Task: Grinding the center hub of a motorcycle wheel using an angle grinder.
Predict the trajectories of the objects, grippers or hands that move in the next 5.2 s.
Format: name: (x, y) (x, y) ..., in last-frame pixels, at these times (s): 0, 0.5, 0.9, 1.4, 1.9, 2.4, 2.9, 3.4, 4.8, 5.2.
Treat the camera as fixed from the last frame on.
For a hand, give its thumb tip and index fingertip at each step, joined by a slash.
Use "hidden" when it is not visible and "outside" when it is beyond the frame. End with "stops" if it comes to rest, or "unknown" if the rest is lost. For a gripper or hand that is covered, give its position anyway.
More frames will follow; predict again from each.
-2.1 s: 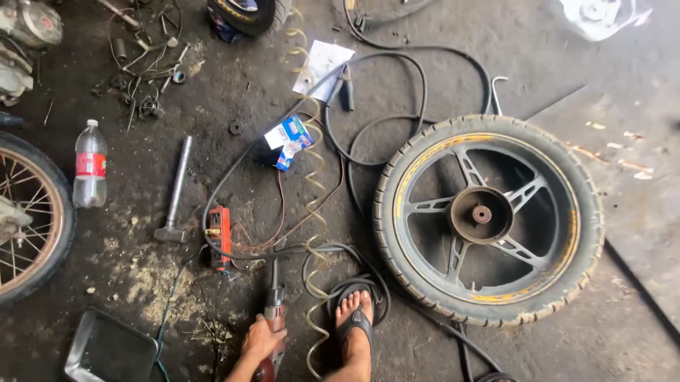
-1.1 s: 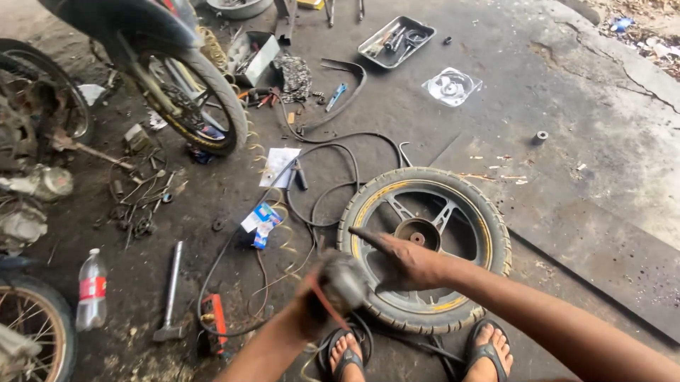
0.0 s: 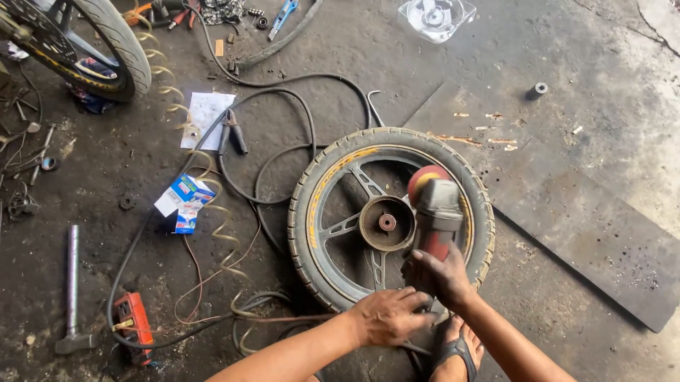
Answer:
red and gray corded angle grinder: (433, 239) (400, 252) (394, 252) (392, 248) (387, 243) stops
left hand: (421, 336)/(436, 324) (404, 321)/(409, 317) (390, 283)/(384, 276) (384, 255)/(387, 254) (380, 250)/(388, 250) (378, 250)/(389, 250) (377, 250)/(386, 248) (380, 251)/(388, 253) stops
right hand: (418, 251)/(425, 240) (384, 264)/(394, 254) (383, 264)/(394, 251) stops

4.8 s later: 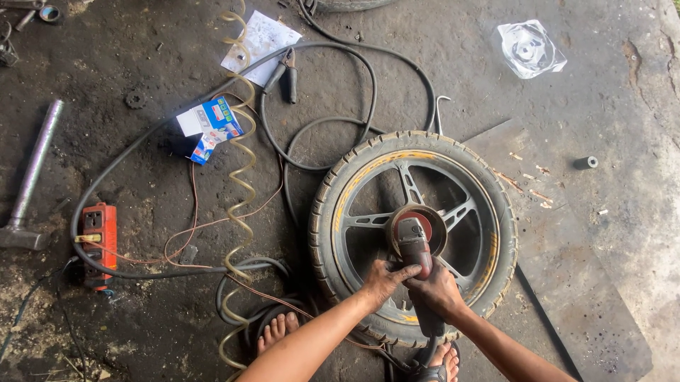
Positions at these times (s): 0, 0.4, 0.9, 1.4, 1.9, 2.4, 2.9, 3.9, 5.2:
red and gray corded angle grinder: (419, 264) (419, 263) (420, 263) (420, 264) (419, 266) (419, 266) (418, 265) (418, 266) (449, 271)
left hand: (416, 271)/(414, 272) (417, 273)/(412, 276) (419, 272)/(413, 274) (418, 273)/(413, 272) (419, 277)/(414, 274) (419, 279)/(412, 279) (418, 276)/(411, 275) (419, 278)/(412, 274) (426, 286)/(421, 282)
right hand: (407, 280)/(418, 269) (408, 281)/(417, 269) (409, 280)/(417, 267) (408, 278)/(420, 267) (407, 283)/(418, 267) (408, 283)/(418, 268) (406, 282)/(416, 268) (407, 284)/(415, 270) (432, 283)/(444, 273)

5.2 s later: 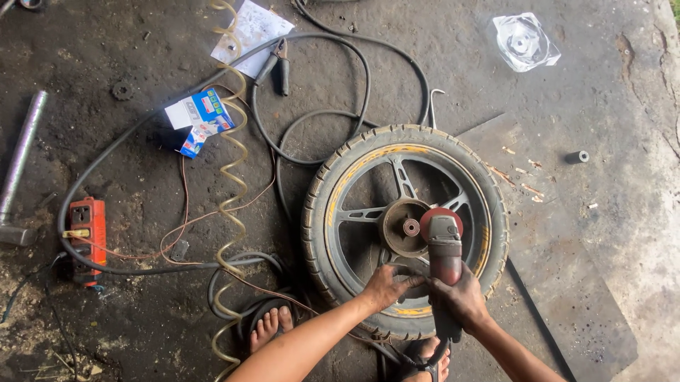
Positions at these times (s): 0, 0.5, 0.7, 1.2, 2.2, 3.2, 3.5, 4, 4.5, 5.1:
red and gray corded angle grinder: (446, 267) (414, 262) (414, 260) (412, 257) (413, 258) (412, 260) stops
left hand: (423, 282)/(417, 277) (411, 267)/(413, 266) (410, 265)/(413, 264) (407, 258)/(411, 256) (410, 262)/(412, 258) (410, 266)/(412, 262) (411, 268)/(411, 265) stops
right hand: (429, 279)/(440, 269) (402, 275)/(412, 264) (403, 275)/(411, 262) (400, 269)/(412, 260) (403, 272)/(411, 261) (401, 277)/(414, 264) (401, 278)/(412, 265) stops

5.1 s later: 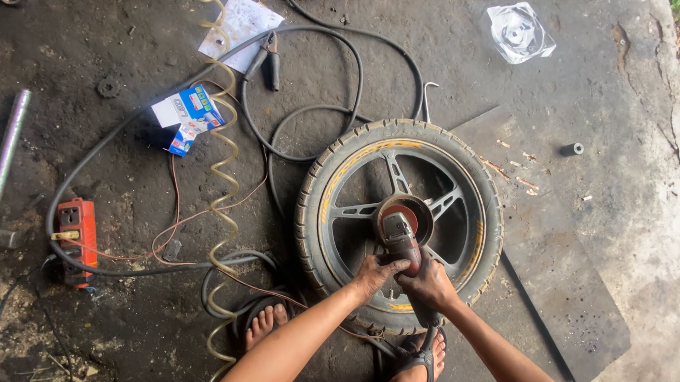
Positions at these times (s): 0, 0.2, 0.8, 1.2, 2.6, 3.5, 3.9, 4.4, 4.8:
red and gray corded angle grinder: (408, 258) (408, 259) (408, 258) (411, 260) (409, 258) (422, 251) (434, 261) (438, 273) (434, 276)
left hand: (406, 267)/(407, 263) (408, 268)/(406, 264) (407, 268)/(407, 264) (410, 270)/(408, 265) (404, 268)/(400, 263) (320, 202)/(331, 194) (330, 221)/(339, 218) (344, 218)/(349, 216) (348, 213)/(351, 212)
right hand: (399, 278)/(409, 259) (400, 279)/(409, 260) (400, 280)/(409, 260) (403, 281)/(412, 258) (398, 277)/(406, 253) (407, 263)/(423, 245) (414, 270)/(431, 254) (422, 280)/(438, 265) (419, 286)/(435, 270)

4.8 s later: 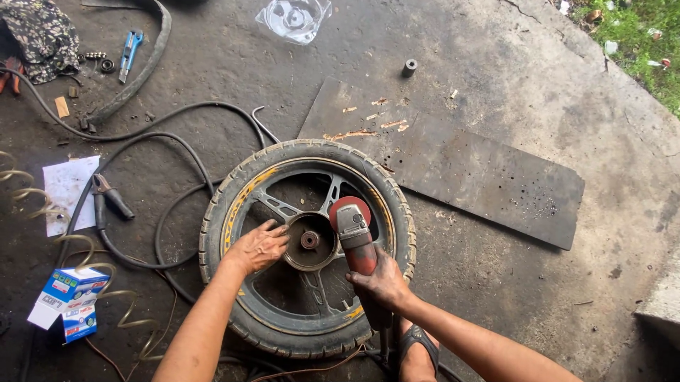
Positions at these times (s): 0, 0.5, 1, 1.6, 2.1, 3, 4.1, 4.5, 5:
red and gray corded angle grinder: (361, 257) (358, 261) (353, 266) (343, 274) stops
left hand: (276, 251)/(281, 247) (279, 254)/(287, 250) (289, 276)/(298, 263) (341, 284)/(350, 281) (346, 284)/(351, 274) stops
right hand: (350, 276)/(363, 250) (347, 282)/(359, 258) (345, 289)/(355, 259) (344, 299)/(340, 261) (349, 297)/(348, 265) stops

